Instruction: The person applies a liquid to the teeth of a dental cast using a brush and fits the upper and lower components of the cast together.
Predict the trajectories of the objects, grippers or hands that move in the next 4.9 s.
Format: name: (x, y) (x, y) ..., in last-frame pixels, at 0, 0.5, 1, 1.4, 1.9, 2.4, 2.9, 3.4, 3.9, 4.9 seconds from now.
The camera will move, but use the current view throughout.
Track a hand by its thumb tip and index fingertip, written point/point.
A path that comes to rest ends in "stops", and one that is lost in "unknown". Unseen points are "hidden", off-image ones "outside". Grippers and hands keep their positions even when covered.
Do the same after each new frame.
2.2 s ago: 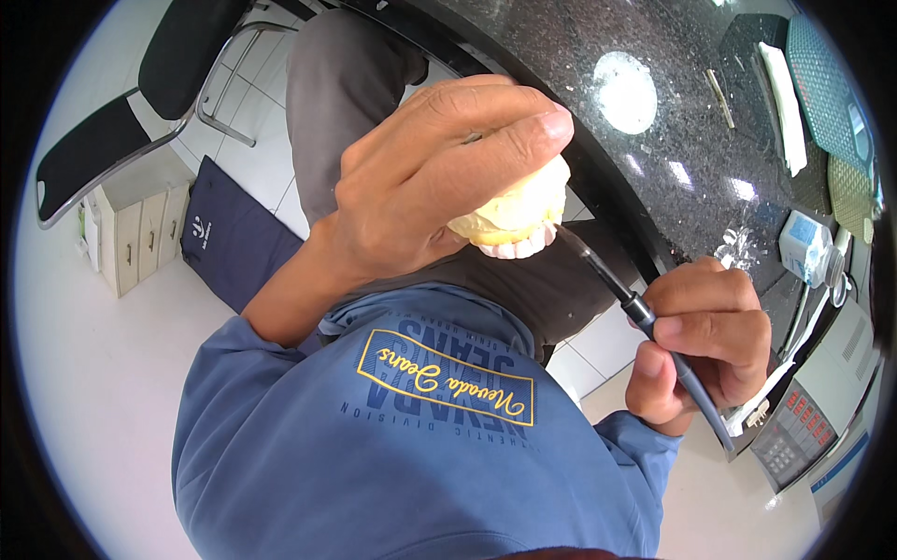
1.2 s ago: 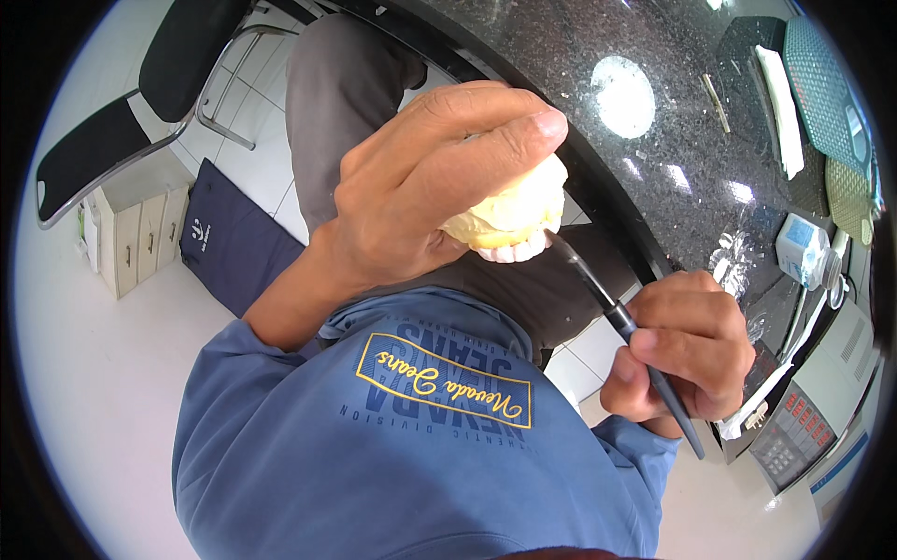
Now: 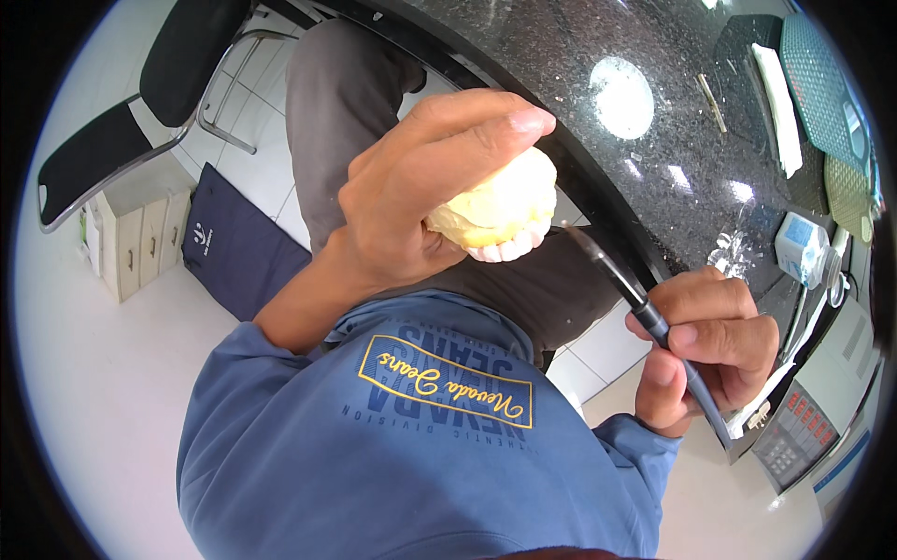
hinged yellow and white dental cast: (498, 206) (498, 205) (493, 199) (486, 189) (488, 193) (489, 194) (489, 193) (488, 192) (488, 191) (494, 184)
dark-handled fine brush: (653, 325) (638, 325) (631, 327) (640, 321) (626, 324) (625, 322) (627, 322) (631, 322) (651, 323) (634, 324)
left hand: (535, 220)/(523, 114) (540, 206)/(520, 109) (533, 205)/(514, 101) (529, 201)/(505, 93) (535, 200)/(518, 97) (540, 206)/(517, 98) (542, 202)/(520, 97) (534, 204)/(513, 96) (515, 175)/(506, 80) (518, 178)/(505, 77)
right hand: (625, 349)/(682, 334) (604, 337)/(655, 324) (600, 341)/(654, 326) (615, 340)/(646, 336) (606, 339)/(649, 336) (606, 337)/(651, 337) (611, 338)/(652, 333) (597, 340)/(645, 332) (632, 346)/(668, 341) (612, 349)/(658, 343)

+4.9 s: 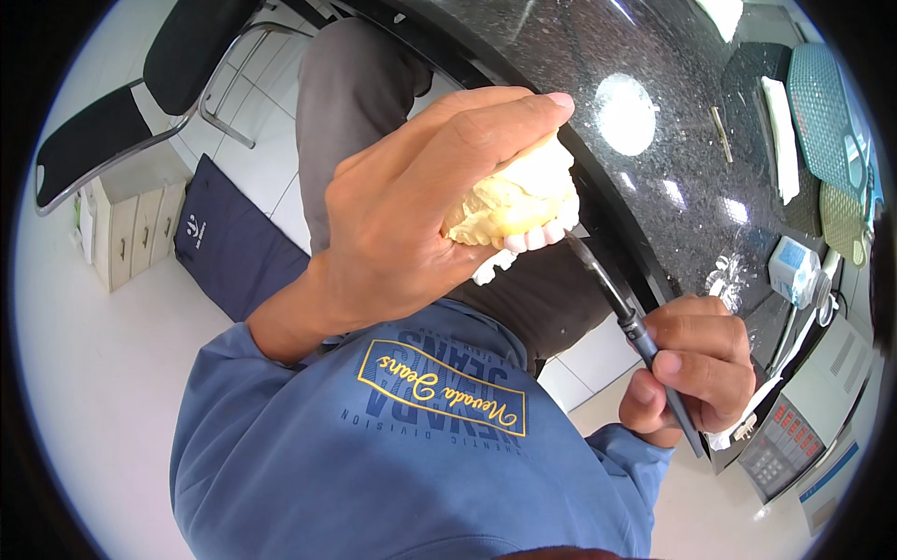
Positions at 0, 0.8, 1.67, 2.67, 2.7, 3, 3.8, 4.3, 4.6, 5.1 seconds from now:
hinged yellow and white dental cast: (519, 203) (507, 257) (617, 346) (795, 312) (795, 310) (768, 298) (782, 247) (794, 155) (788, 140) (778, 118)
dark-handled fine brush: (641, 339) (642, 416) (568, 439) (826, 455) (827, 453) (816, 441) (826, 402) (837, 307) (836, 280) (833, 237)
left hand: (538, 198)/(540, 103) (566, 244)/(564, 118) (687, 444)/(855, 310) (673, 335)/(818, 154) (672, 335)/(820, 160) (655, 318)/(794, 188) (703, 296)/(784, 150) (740, 218)/(778, 95) (740, 208)/(774, 91) (739, 174)/(754, 73)
right hand: (620, 362)/(662, 357) (587, 415)/(654, 333) (522, 455)/(624, 313) unknown

